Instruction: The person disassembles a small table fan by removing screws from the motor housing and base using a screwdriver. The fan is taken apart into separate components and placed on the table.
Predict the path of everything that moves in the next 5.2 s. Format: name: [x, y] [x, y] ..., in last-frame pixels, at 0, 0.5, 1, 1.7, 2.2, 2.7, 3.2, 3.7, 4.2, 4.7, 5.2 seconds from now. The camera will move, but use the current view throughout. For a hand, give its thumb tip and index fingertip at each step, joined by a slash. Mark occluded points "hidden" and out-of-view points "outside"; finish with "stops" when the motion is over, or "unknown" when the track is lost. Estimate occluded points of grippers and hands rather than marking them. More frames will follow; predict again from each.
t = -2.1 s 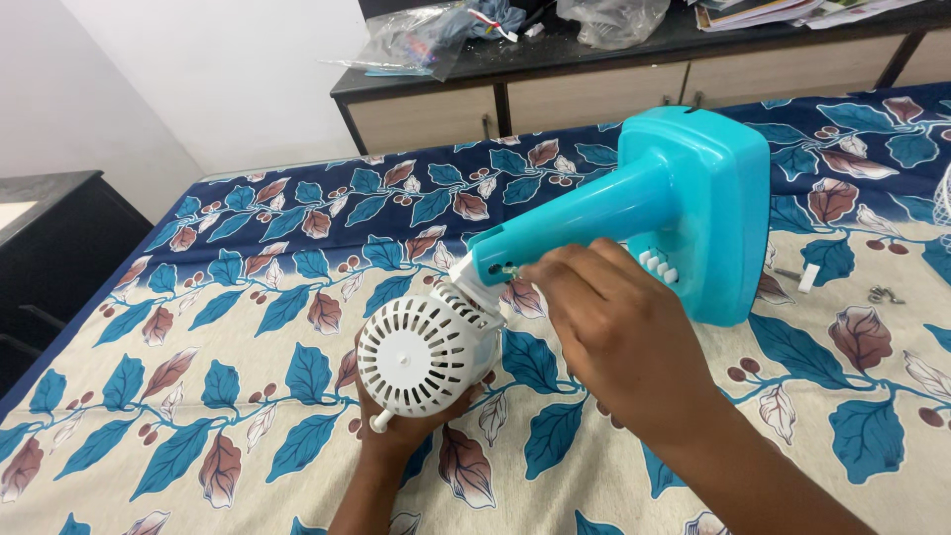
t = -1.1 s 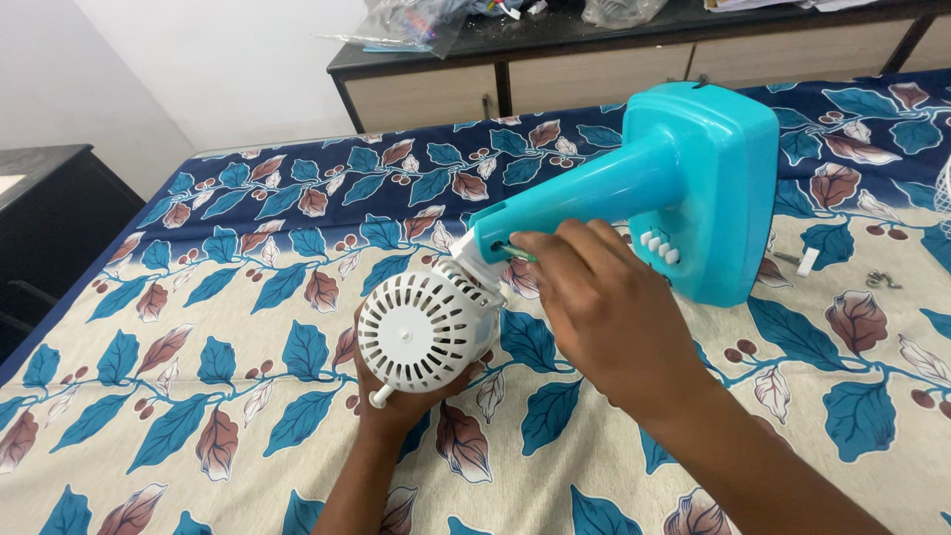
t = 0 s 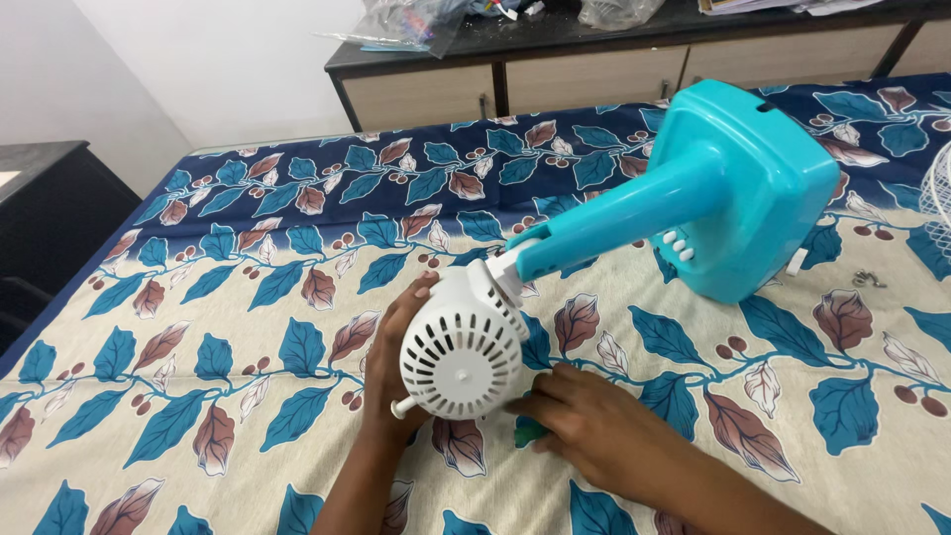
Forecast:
white fan motor housing: [462, 345] [484, 355] [493, 342] [492, 343] [491, 343] [491, 342] [492, 342] [490, 340] [486, 336] [483, 335] [471, 334]
teal fan stand with black bottom plate: [721, 186] [756, 192] [767, 241] [791, 266] [797, 269] [793, 270] [794, 268] [788, 268] [742, 241] [732, 239] [706, 233]
green-handled screwdriver: [529, 429] [631, 204] [588, 264] [600, 218] [600, 216] [600, 219] [598, 223] [588, 226] [592, 329] [575, 321] [795, 384]
left hand: [472, 355]/[424, 290] [479, 360]/[458, 323] [489, 367]/[498, 334] [493, 368]/[504, 345] [491, 367]/[505, 344] [491, 365]/[504, 344] [494, 366]/[506, 346] [488, 362]/[504, 339] [487, 374]/[492, 313] [481, 378]/[482, 308] [469, 385]/[469, 303]
right hand: [540, 444]/[520, 424] [641, 278]/[614, 243] [601, 295]/[579, 276] [588, 202]/[595, 223] [589, 200]/[596, 220] [591, 199]/[595, 223] [590, 199]/[596, 221] [572, 211]/[590, 231] [573, 339]/[591, 337] [569, 342]/[582, 327] [769, 389]/[781, 368]

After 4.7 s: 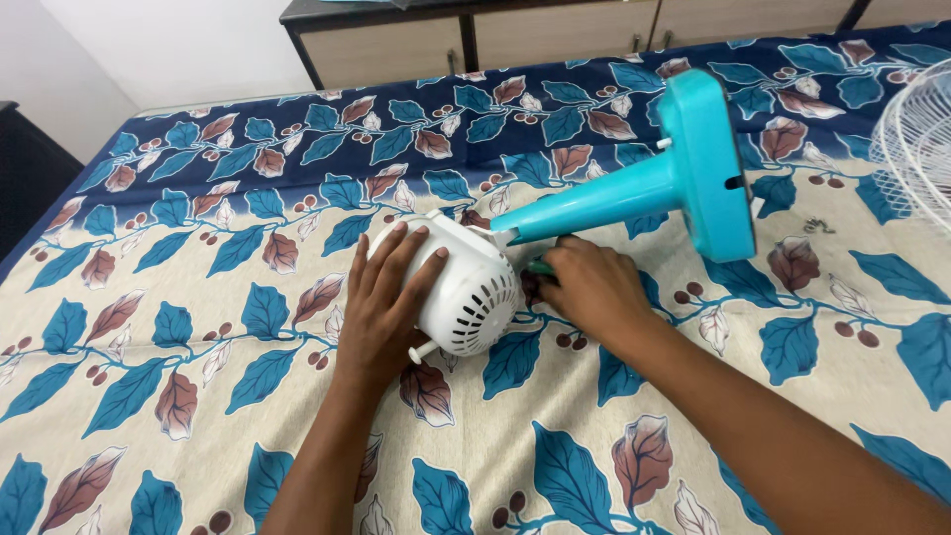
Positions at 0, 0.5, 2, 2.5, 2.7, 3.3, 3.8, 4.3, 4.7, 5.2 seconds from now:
white fan motor housing: [449, 282] [437, 282] [414, 265] [379, 267] [373, 264] [349, 260] [354, 259] [378, 257] [385, 255] [361, 258]
teal fan stand with black bottom plate: [687, 175] [663, 172] [602, 102] [639, 85] [644, 89] [664, 210] [677, 209] [684, 220] [685, 221] [596, 230]
green-handled screwdriver: [541, 269] [744, 316] hidden [511, 156] [515, 157] [537, 93] [568, 103] [623, 85] [603, 95] [540, 87]
left hand: [449, 327]/[445, 254] [437, 334]/[432, 249] [440, 310]/[374, 225] [427, 311]/[392, 273] [419, 314]/[385, 276] [379, 287]/[343, 268] [382, 285]/[349, 265] [395, 289]/[370, 266] [375, 266]/[383, 262] [302, 265]/[349, 241]
right hand: [535, 290]/[547, 274] [721, 322]/[732, 302] [527, 210]/[485, 158] [535, 191]/[491, 122] [535, 192]/[494, 122] [535, 170]/[526, 83] [544, 177]/[536, 88] [568, 169]/[585, 74] [553, 172]/[574, 74] [497, 146]/[531, 68]

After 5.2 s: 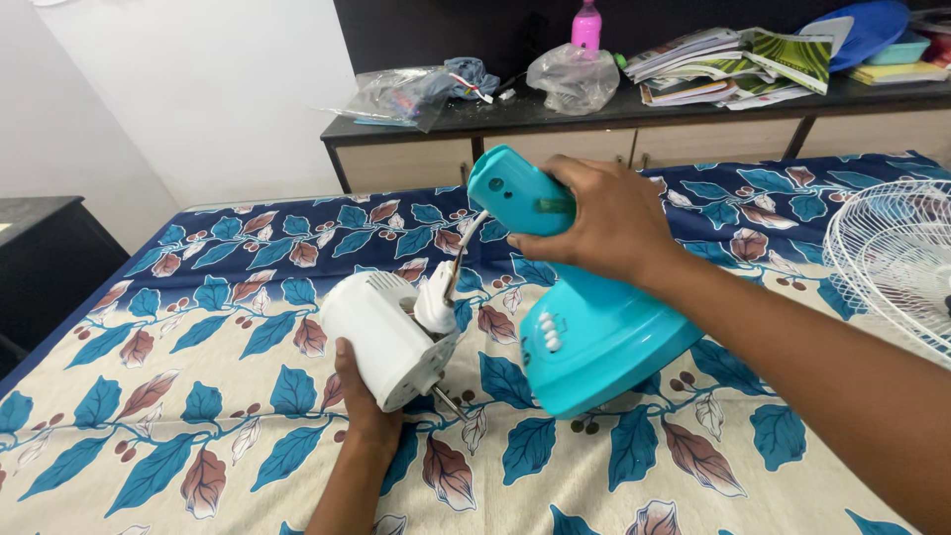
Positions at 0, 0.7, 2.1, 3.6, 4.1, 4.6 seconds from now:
white fan motor housing: [386, 339] [400, 340] [367, 327] [398, 310] stops
teal fan stand with black bottom plate: [602, 320] [567, 355] [597, 327] [564, 325] stops
green-handled screwdriver: [551, 205] [613, 277] [576, 256] [666, 272] [678, 296] [680, 298]
left hand: [336, 344]/[375, 323] [363, 343]/[397, 335] [366, 324]/[355, 328] [370, 296]/[365, 314] [841, 422]/[788, 403] [824, 424]/[767, 395]
right hand: [517, 249]/[543, 190] [563, 293]/[575, 241] [567, 286]/[589, 262] [651, 254]/[645, 279] [665, 289]/[680, 290] [665, 293]/[683, 298]

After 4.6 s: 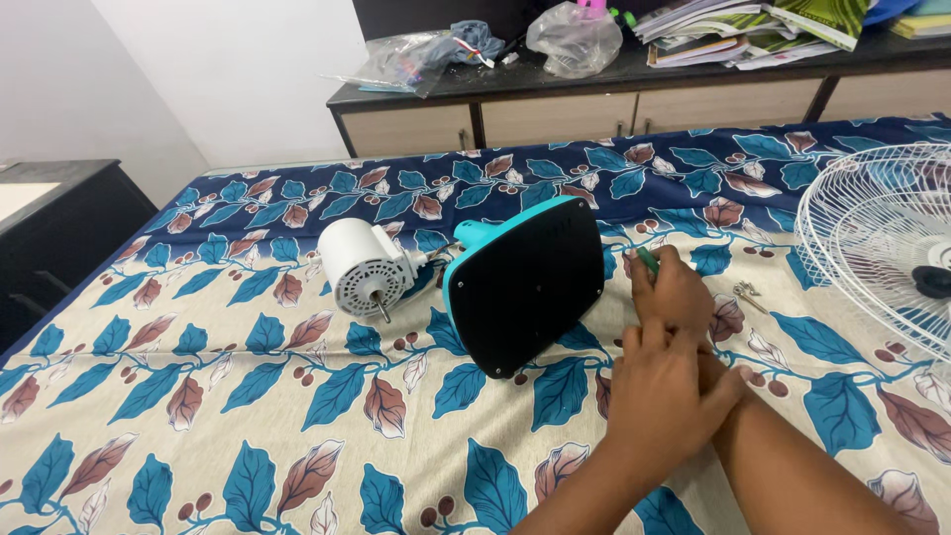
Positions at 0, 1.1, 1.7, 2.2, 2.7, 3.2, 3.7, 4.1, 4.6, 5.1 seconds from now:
teal fan stand with black bottom plate: [522, 282] [529, 277] [531, 258] [476, 235] [461, 234] [472, 231] [489, 228] [495, 228] [500, 230] [511, 229]
green-handled screwdriver: [648, 262] [683, 253] [581, 333] [559, 330] [561, 326] [558, 320] [563, 328] [564, 323] [563, 325] [546, 314]
left hand: [747, 381]/[703, 353] [518, 270]/[461, 233] [506, 285]/[469, 258] [486, 292]/[478, 282] [490, 286]/[472, 279] [493, 287]/[475, 277] [505, 293]/[491, 283] [503, 290]/[493, 282] [504, 290]/[489, 285] [506, 290]/[496, 278]
right hand: [631, 255]/[653, 262] [666, 254]/[654, 267] [558, 325]/[560, 313] [543, 330]/[541, 314] [546, 324]/[545, 313] [547, 319]/[546, 311] [549, 323]/[548, 315] [551, 327]/[553, 317] [552, 326]/[546, 314] [569, 331]/[549, 314]

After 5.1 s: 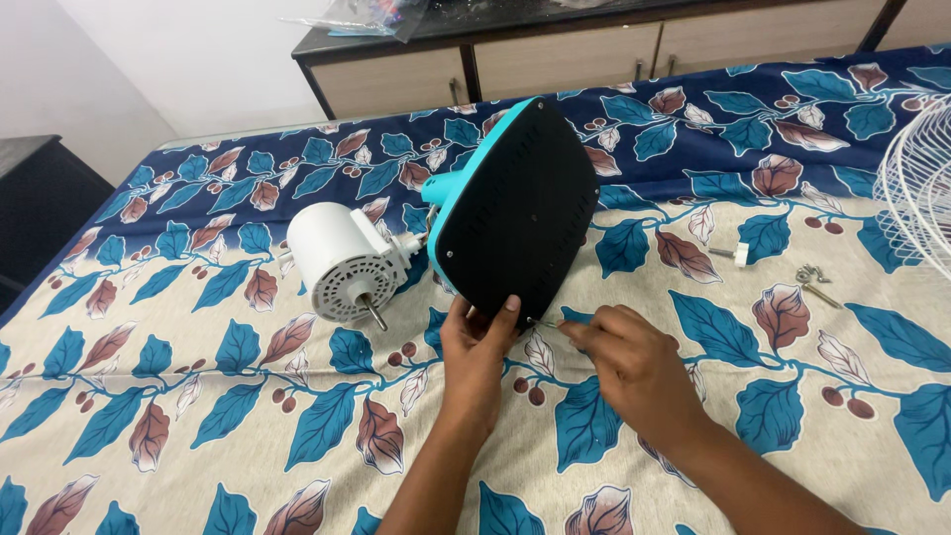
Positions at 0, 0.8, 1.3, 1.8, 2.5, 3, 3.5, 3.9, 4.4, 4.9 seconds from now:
teal fan stand with black bottom plate: [513, 211] [526, 215] [528, 217] [525, 217] [531, 222] [530, 221] stops
right hand: [591, 346]/[566, 327] [578, 343]/[566, 326] [580, 348]/[566, 326] [574, 343]/[560, 327] [586, 350]/[559, 325] [570, 350]/[562, 328] [561, 352]/[560, 332] [568, 345]/[556, 329] stops

